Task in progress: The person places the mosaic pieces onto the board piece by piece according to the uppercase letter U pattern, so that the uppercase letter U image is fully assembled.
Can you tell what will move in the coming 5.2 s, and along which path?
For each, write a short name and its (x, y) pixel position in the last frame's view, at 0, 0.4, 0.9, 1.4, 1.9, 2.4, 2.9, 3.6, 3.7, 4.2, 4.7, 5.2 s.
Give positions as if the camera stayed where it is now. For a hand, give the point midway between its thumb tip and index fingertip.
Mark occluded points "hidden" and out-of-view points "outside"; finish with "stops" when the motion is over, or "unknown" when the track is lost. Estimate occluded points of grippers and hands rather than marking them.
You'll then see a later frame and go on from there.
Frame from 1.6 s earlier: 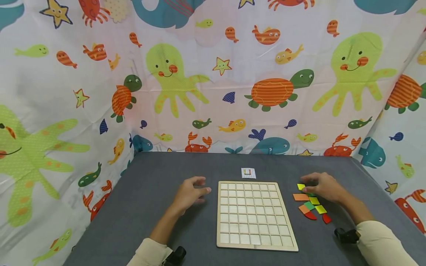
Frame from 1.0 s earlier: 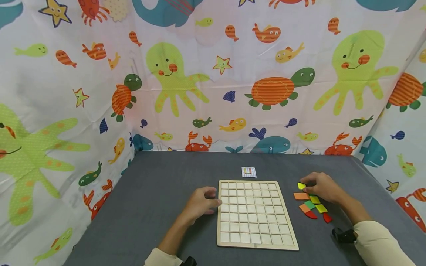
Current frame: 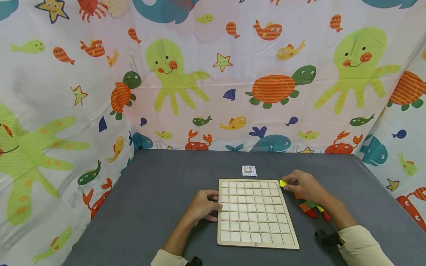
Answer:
yellow square tile: (283, 183) (269, 184) (254, 188) (241, 188) (235, 190) stops
right hand: (282, 184) (269, 184) (255, 187) (242, 187) (236, 189) (236, 190) (235, 189) (251, 188) (254, 187) (274, 191) (292, 195) (310, 201)

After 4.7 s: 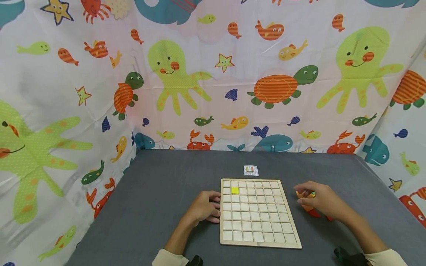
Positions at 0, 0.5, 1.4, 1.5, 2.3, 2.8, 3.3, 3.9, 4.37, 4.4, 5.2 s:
yellow square tile: (324, 207) (324, 207) (323, 208) (323, 208) (321, 207) (309, 200) (291, 195) (269, 193) (251, 193) (250, 193) (239, 195)
right hand: (294, 195) (312, 201) (323, 207) (323, 207) (320, 206) (307, 201) (289, 196) (268, 193) (252, 192) (251, 192) (239, 195)

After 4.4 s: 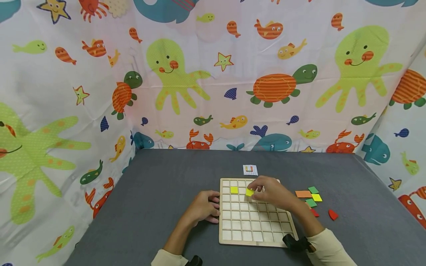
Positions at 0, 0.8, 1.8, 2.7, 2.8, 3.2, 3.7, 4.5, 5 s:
yellow square tile: (250, 193) (238, 195) (234, 196) stops
right hand: (250, 192) (238, 195) (235, 196) (248, 193) (251, 193) (271, 191) (293, 192) (315, 196) (317, 198)

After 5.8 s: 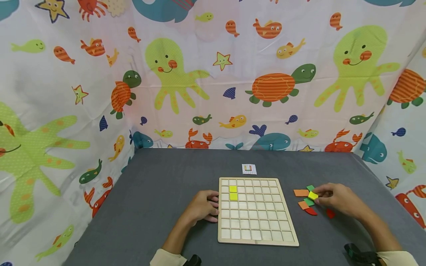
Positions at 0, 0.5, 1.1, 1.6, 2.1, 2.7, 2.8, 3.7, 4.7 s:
yellow square tile: (313, 196) (299, 194) (281, 191) (266, 190) (253, 191) (240, 197) (238, 199) (235, 203) (234, 204)
right hand: (313, 196) (299, 194) (281, 191) (267, 190) (254, 191) (241, 197) (240, 198) (236, 202) (248, 199)

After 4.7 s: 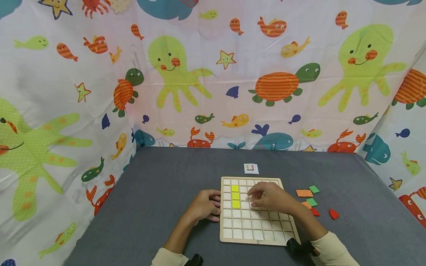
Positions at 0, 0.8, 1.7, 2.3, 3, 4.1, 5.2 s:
red quarter-circle tile: (315, 212) hidden hidden (315, 213) (316, 212) (287, 206) (252, 207)
right hand: (250, 199) (280, 202) (304, 206) (313, 210) (313, 210) (284, 206) (251, 206)

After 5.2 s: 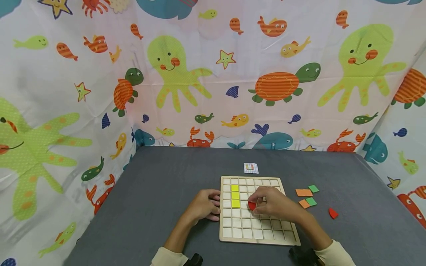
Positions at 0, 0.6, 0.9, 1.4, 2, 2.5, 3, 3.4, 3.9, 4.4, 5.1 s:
red quarter-circle tile: (252, 206) (241, 211) (237, 211) stops
right hand: (251, 205) (240, 210) (236, 211) (236, 210) (239, 210) (252, 206) (268, 197) (284, 192) (301, 195) (309, 198) (312, 201)

